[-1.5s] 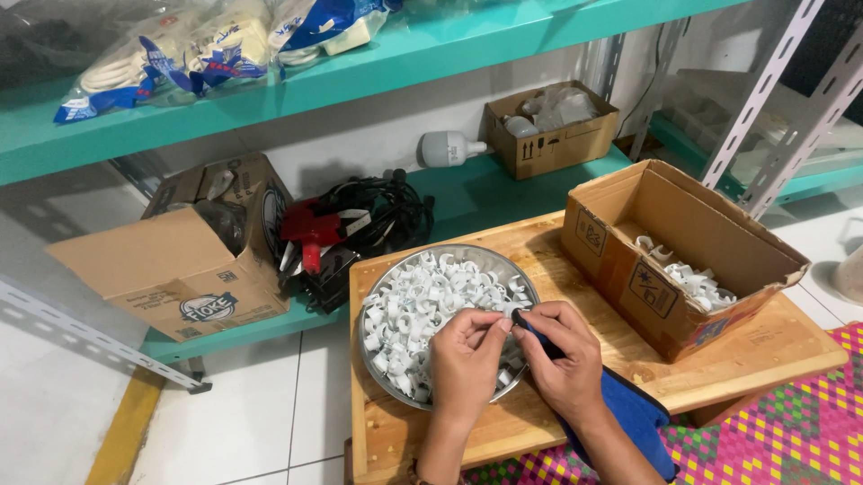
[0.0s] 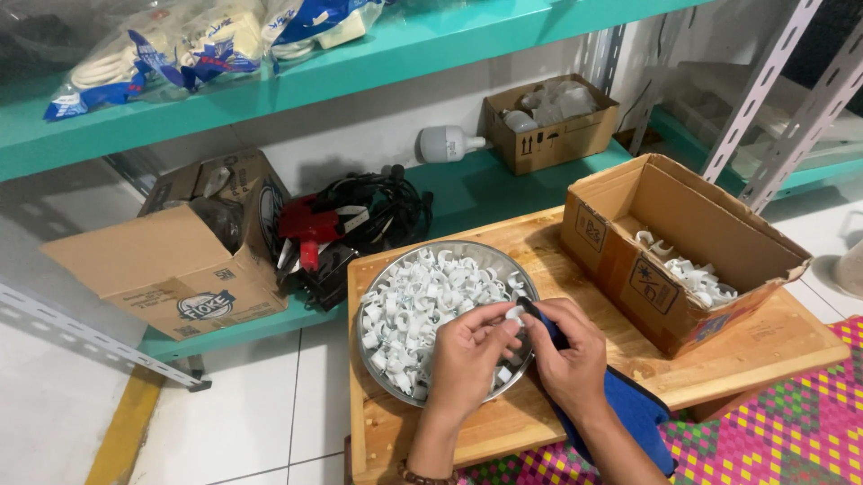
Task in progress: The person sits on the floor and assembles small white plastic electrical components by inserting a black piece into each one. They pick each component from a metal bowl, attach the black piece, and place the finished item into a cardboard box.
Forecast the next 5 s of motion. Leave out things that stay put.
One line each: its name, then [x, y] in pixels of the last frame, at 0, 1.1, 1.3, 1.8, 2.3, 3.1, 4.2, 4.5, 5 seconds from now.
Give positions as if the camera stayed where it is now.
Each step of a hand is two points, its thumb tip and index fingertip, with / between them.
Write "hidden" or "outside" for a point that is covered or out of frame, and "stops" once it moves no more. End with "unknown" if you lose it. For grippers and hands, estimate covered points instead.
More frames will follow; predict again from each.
blue and black fabric glove: [624, 408] [624, 404] [622, 402] [622, 402] [632, 408] [693, 385] [628, 416] [627, 411] [623, 409]
white plastic cable clip: [514, 314] [508, 311] [508, 317] [498, 313] [507, 313] [706, 268] hidden hidden hidden
left hand: [517, 325]/[518, 305] [509, 317]/[507, 300] [503, 313]/[508, 305] [495, 310]/[497, 298] [511, 316]/[506, 304] [710, 269]/[702, 268] [462, 333]/[460, 337] [459, 348]/[464, 343] [456, 327]/[457, 313]
right hand: [525, 315]/[524, 311] [517, 327]/[514, 314] [517, 329]/[515, 321] [513, 339]/[508, 329] [545, 313]/[535, 309] [747, 304]/[750, 296] [524, 337]/[524, 328] [516, 331]/[517, 323] [513, 327]/[511, 322]

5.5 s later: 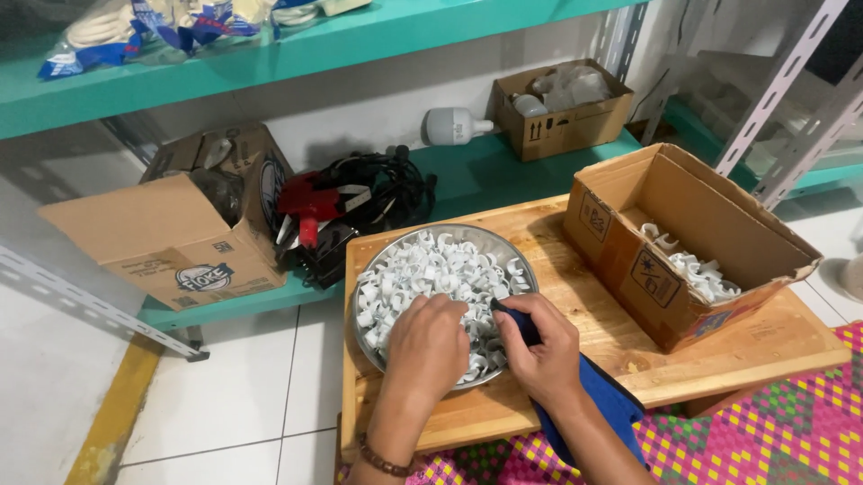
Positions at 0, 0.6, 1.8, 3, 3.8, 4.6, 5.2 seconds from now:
left hand: [454, 327]/[460, 324] [479, 308]/[487, 298] [484, 300]/[485, 304] [488, 307]/[491, 290] [482, 300]/[485, 290] [472, 294]/[493, 312] [498, 313]/[499, 291]
right hand: [500, 312]/[499, 308] [498, 315]/[497, 306] [486, 322]/[482, 308] [501, 324]/[491, 305] [497, 319]/[488, 303] [499, 318]/[499, 299] [504, 317]/[501, 314]

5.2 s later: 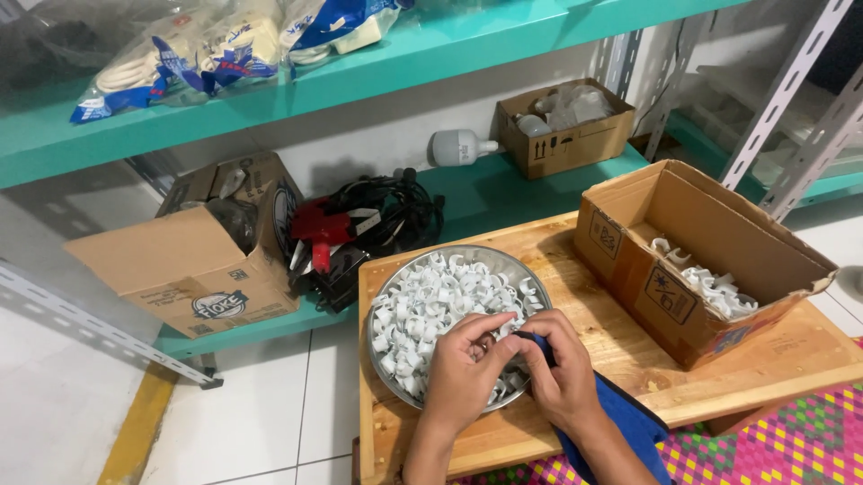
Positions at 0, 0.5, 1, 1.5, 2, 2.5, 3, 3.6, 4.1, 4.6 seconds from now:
right hand: [523, 339]/[519, 336] [525, 336]/[517, 328] [521, 338]/[518, 321] [515, 344]/[510, 331] [517, 344]/[513, 336] [523, 333]/[521, 319] stops

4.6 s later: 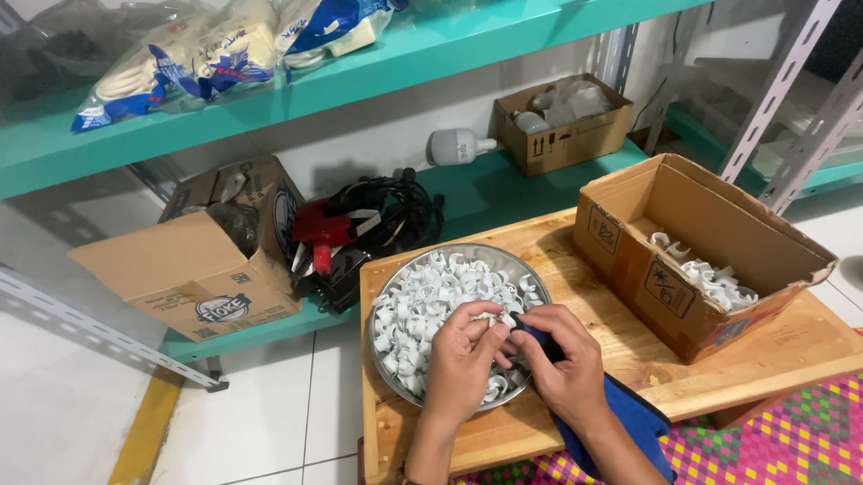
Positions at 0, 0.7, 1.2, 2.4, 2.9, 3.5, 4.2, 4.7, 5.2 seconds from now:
blue and black fabric glove: [630, 414] [627, 418] [619, 412] [621, 417] [624, 418] [588, 414] [730, 382] [642, 383] [630, 422]
white plastic cable clip: [507, 321] [501, 322] [495, 321] [498, 329] [505, 339] [527, 327] hidden hidden hidden
left hand: [506, 324]/[506, 314] [503, 326]/[503, 312] [497, 328]/[496, 313] [497, 328]/[505, 317] [503, 330]/[510, 317] [526, 324]/[530, 317] [719, 261]/[705, 245] [620, 302]/[625, 295] [464, 342]/[477, 351]
right hand: [515, 333]/[517, 322] [531, 323]/[534, 314] [514, 337]/[512, 325] [517, 348]/[505, 336] [522, 344]/[516, 331] [592, 325]/[586, 318] [760, 274]/[766, 273] [655, 301]/[664, 301] [531, 335]/[535, 329]

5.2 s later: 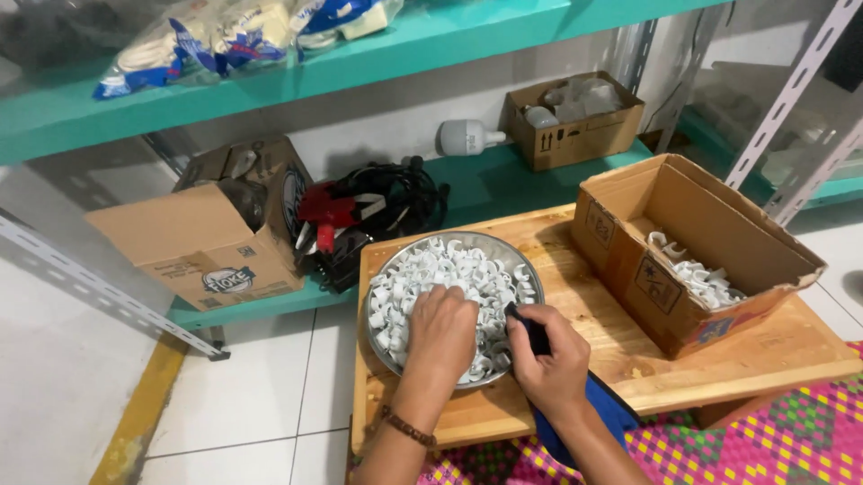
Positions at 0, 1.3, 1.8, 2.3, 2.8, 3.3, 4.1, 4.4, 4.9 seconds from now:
left hand: [453, 325]/[465, 334] [479, 317]/[487, 309] [471, 314]/[486, 308] [462, 310]/[471, 303] [466, 312]/[474, 306] [476, 318]/[481, 291] [482, 322]/[485, 296] stops
right hand: [515, 320]/[519, 314] [502, 325]/[490, 316] [501, 324]/[489, 310] [502, 328]/[486, 319] [502, 326]/[496, 311] [491, 331]/[492, 314] [497, 332]/[494, 321] stops

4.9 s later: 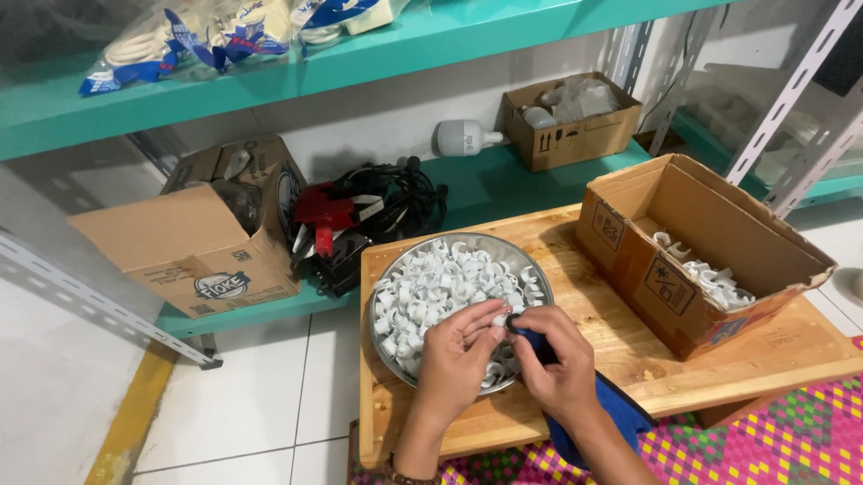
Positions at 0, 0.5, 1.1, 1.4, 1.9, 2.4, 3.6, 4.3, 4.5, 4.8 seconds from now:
left hand: [503, 330]/[503, 300] [489, 319]/[501, 301] [485, 317]/[500, 306] [488, 325]/[502, 310] [489, 326]/[503, 317] [494, 329]/[506, 321] [506, 331]/[512, 314] [506, 331]/[506, 311] [500, 327]/[502, 310] [498, 324]/[502, 311]

